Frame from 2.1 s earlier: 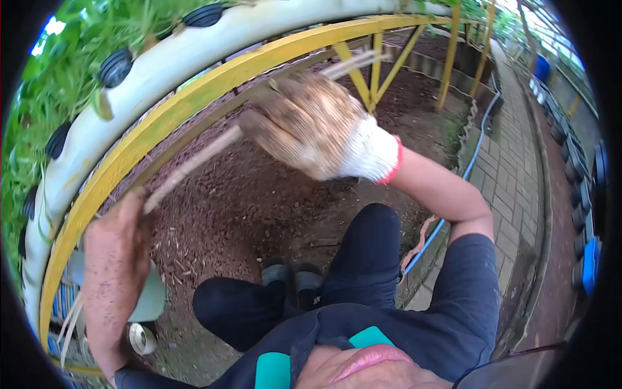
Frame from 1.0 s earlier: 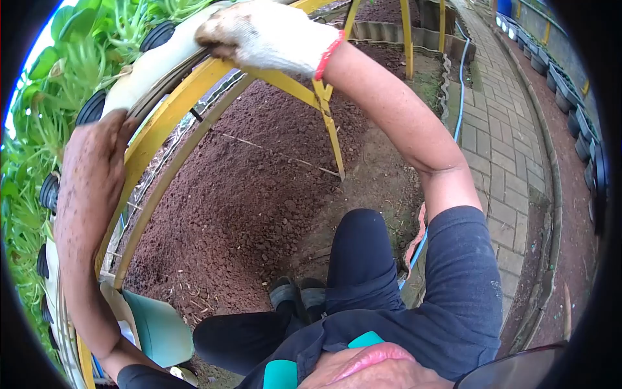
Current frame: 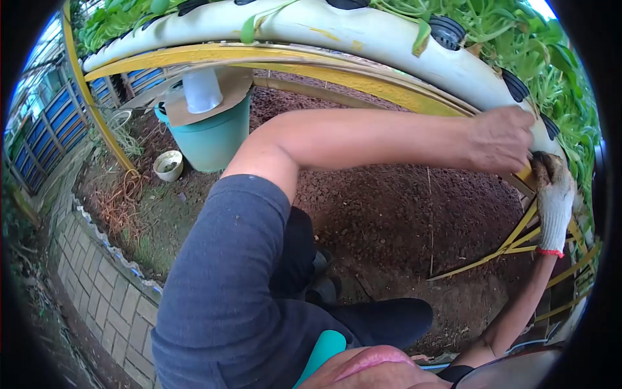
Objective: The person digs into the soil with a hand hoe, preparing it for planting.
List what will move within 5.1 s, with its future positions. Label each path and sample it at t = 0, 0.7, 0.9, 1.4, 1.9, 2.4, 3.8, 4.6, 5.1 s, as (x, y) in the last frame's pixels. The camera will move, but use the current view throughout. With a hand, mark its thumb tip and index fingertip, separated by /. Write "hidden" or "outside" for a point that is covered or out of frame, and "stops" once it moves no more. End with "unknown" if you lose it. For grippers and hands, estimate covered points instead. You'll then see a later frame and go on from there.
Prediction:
bundle of thin bamboo sticks: (364, 68) (351, 53) (349, 54) (372, 58) (408, 76) (408, 76) hidden hidden hidden
left hand: (504, 154)/(499, 149) (244, 40)/(249, 26) (243, 41)/(245, 28) (266, 59)/(256, 36) (249, 56)/(244, 33) (249, 99)/(233, 84) (330, 224)/(331, 221) (285, 222)/(283, 220) (240, 210)/(239, 211)
right hand: (540, 165)/(543, 155) (543, 160)/(547, 153) (542, 161)/(545, 156) (535, 169)/(534, 152) (539, 182)/(547, 173) (538, 236)/(545, 230) (389, 198)/(392, 199) (364, 186)/(363, 191) (400, 211)/(396, 220)

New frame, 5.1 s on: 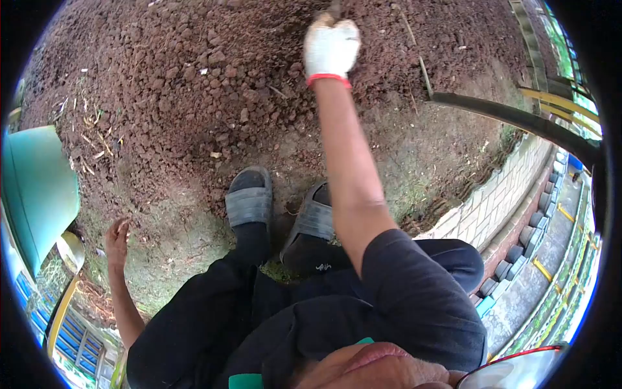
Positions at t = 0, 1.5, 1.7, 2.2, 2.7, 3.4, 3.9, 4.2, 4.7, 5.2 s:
hand hoe with a narrow blade: (334, 10) outside outside (454, 45) (189, 17) outside outside (189, 49) (241, 20) outside
left hand: (126, 224)/(127, 220) (127, 81)/(115, 70) (106, 108)/(104, 116) (113, 102)/(118, 107) (135, 55)/(130, 49) (130, 164)/(113, 163) (117, 156)/(105, 157) (120, 74)/(110, 72) (150, 54)/(139, 46) (169, 48)/(162, 29)
right hand: (330, 13)/(329, 32) outside outside (440, 45)/(436, 55) (198, 39)/(211, 31) outside outside (199, 66)/(212, 61) (253, 45)/(266, 42) outside

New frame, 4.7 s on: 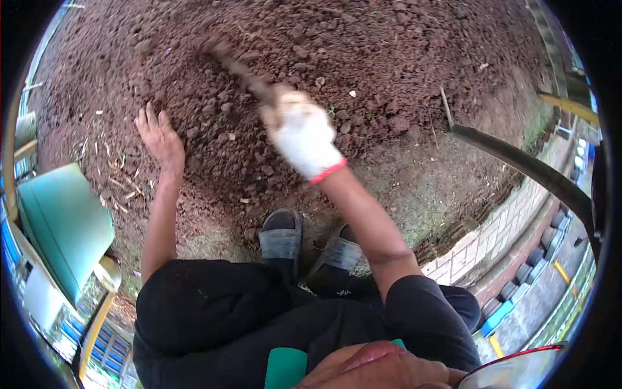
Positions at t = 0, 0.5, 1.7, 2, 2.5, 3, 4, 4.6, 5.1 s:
hand hoe with a narrow blade: (251, 80) (233, 12) (161, 25) outside outside outside (135, 7) (227, 31) (355, 51)
left hand: (164, 111)/(150, 101) (183, 106)/(170, 86) (143, 181)/(127, 186) (141, 175)/(125, 181) stops
right hand: (268, 108)/(281, 101) (250, 31)/(262, 28) (180, 28)/(193, 26) outside outside outside (120, 27)/(131, 24) (208, 55)/(234, 42) (346, 74)/(361, 69)

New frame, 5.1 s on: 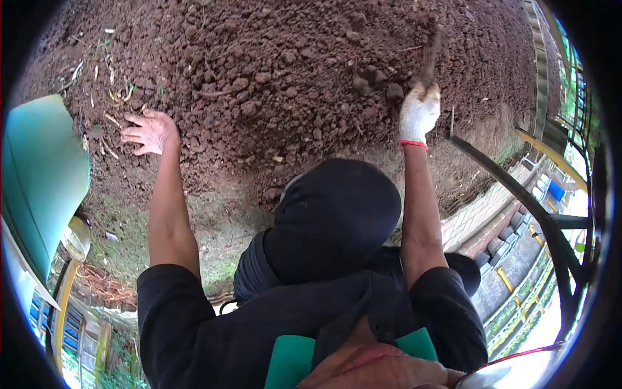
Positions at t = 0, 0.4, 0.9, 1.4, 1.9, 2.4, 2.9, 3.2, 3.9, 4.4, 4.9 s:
hand hoe with a narrow blade: (428, 68) (308, 16) (423, 145) (441, 198) (460, 207) (491, 196) (463, 171) (488, 181) (461, 181) (449, 178) (481, 192)
left hand: (145, 110)/(124, 116) (147, 112)/(128, 119) outside (426, 128)/(431, 119) (427, 142)/(429, 134) (432, 157)/(427, 145) (445, 152)/(441, 140) (468, 162)/(467, 152) (453, 160)/(450, 154) (444, 162)/(441, 154) (459, 162)/(463, 155)
right hand: (417, 82)/(424, 81) (313, 43)/(327, 26) (429, 172)/(429, 159) (440, 218)/(439, 215) (461, 222)/(457, 220) (492, 203)/(489, 201) (456, 188)/(452, 183) (483, 190)/(484, 188) (456, 196)/(458, 192) (444, 197)/(443, 192) (472, 198)/(478, 196)

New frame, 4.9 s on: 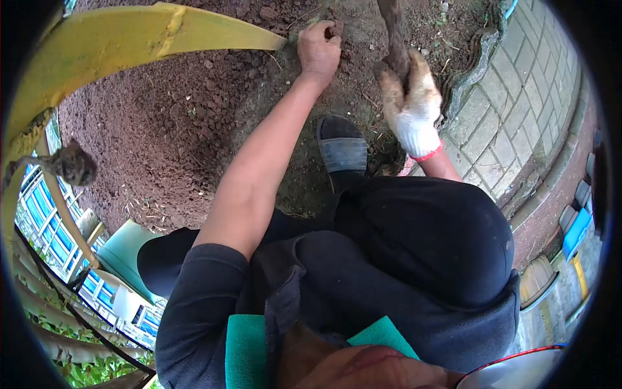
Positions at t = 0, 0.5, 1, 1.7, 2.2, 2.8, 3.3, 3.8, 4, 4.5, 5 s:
hand hoe with a narrow blade: (396, 39) (360, 59) (371, 59) (391, 8) (378, 21) (365, 39) (351, 34) (336, 19) (368, 6) outside outside
left hand: (340, 37)/(331, 24) (327, 38)/(321, 31) (347, 24)/(338, 12) (259, 14)/outside outside (324, 8)/(323, 2) (332, 10)/(322, 2) outside outside (246, 97)/(248, 96) (201, 51)/(210, 51)
right hand: (380, 71)/(399, 51) (371, 85)/(382, 72) (373, 80)/(380, 87) (386, 21)/(399, 18) (382, 41)/(397, 34) (370, 62)/(384, 59) (366, 57)/(378, 62) (345, 37)/(360, 38) outside (303, 38)/outside outside

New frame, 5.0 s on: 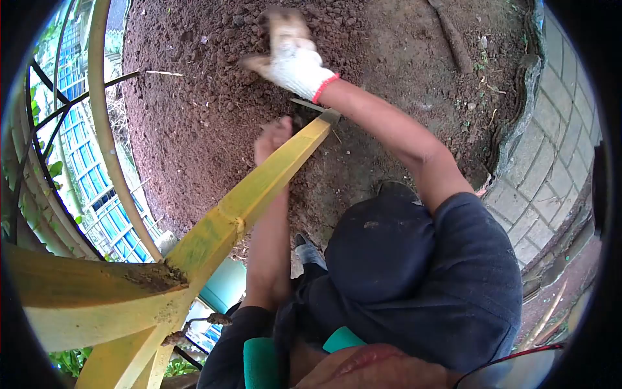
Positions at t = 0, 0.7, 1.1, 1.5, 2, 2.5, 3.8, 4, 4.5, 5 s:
left hand: (264, 129)/(272, 126) (169, 207)/(233, 179) (125, 240)/(188, 216) (130, 231)/(197, 223) (127, 241)/(194, 230) (133, 240)/(192, 245) (135, 224)/(189, 187) (136, 226)/(187, 190) (138, 233)/(195, 187) unknown
right hand: (260, 52)/(290, 8) outside (344, 3)/outside outside outside outside (311, 62)/(316, 23) (289, 66)/(290, 31) (289, 50)/(304, 18) unknown

